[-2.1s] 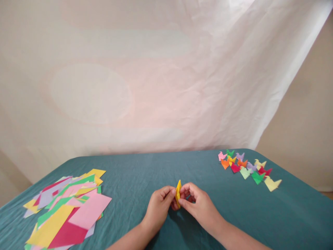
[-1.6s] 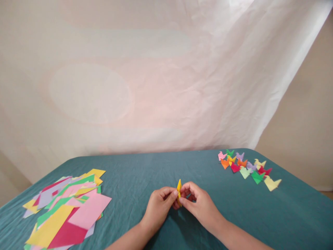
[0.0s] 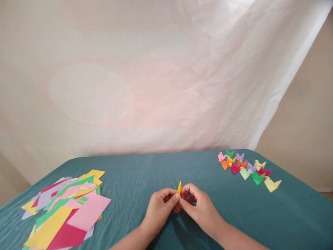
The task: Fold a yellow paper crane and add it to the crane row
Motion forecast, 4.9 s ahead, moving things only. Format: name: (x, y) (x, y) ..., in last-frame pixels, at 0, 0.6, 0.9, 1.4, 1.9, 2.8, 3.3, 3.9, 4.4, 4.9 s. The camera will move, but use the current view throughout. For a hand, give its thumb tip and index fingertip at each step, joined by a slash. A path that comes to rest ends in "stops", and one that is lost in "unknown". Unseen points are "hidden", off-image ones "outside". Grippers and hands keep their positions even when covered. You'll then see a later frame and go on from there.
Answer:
yellow folded origami paper: (180, 190) (179, 194) (178, 193) (179, 195) (180, 198) (180, 195) (179, 196) (181, 198) (181, 197) (177, 194)
left hand: (180, 194)/(183, 200) (180, 194)/(181, 200) (179, 194)/(179, 199) (178, 195)/(180, 201) (180, 198)/(180, 204) (180, 194)/(177, 199) (180, 194)/(176, 194) (181, 197)/(179, 204) (182, 198)/(181, 204) (178, 192)/(177, 194)
right hand: (181, 199)/(181, 199) (182, 200)/(181, 199) (181, 198)/(180, 199) (181, 195)/(181, 199) (179, 198)/(185, 202) (182, 193)/(184, 199) (181, 194)/(185, 198) (181, 194)/(181, 196) (184, 191)/(185, 196) (180, 198)/(181, 199)

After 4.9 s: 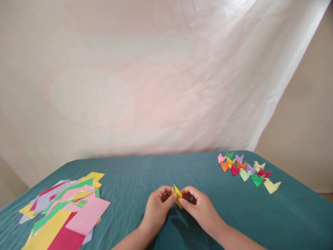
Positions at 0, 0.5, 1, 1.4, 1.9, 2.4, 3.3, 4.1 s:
yellow folded origami paper: (177, 196) (180, 201) (181, 205) (182, 207) (181, 210) (181, 205) (181, 197) (178, 205)
left hand: (178, 195)/(177, 196) (182, 198)/(180, 205) (184, 201)/(179, 209) (183, 206)/(180, 211) (181, 207)/(178, 211) (183, 200)/(182, 207) (181, 197)/(186, 201) (182, 197)/(182, 203)
right hand: (180, 201)/(181, 201) (182, 196)/(182, 200) (182, 196)/(182, 201) (184, 191)/(183, 195) (179, 203)/(182, 203) (181, 197)/(182, 200) stops

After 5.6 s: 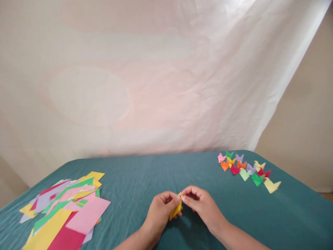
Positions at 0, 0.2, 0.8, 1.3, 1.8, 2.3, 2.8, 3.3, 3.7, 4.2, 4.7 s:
yellow folded origami paper: (176, 207) (177, 206) (178, 206) (178, 204) (180, 207) (177, 197) (181, 195) (177, 200) (178, 207) (178, 209) (177, 210)

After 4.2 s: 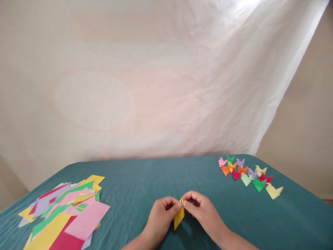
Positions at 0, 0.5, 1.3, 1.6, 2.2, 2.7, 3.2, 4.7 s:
yellow folded origami paper: (179, 215) (178, 215) (179, 207) (181, 201) (180, 198) (181, 196) (180, 205) (178, 213)

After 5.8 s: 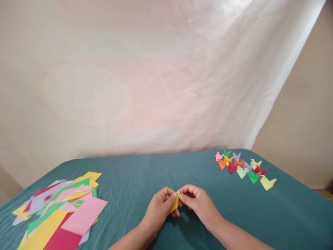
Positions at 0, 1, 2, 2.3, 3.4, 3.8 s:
yellow folded origami paper: (174, 204) (171, 194) (180, 195) stops
left hand: (179, 192)/(178, 200) (172, 187)/(169, 189) (177, 193)/(175, 193) (177, 195)/(176, 195) (177, 193)/(177, 197) (177, 194)/(180, 200)

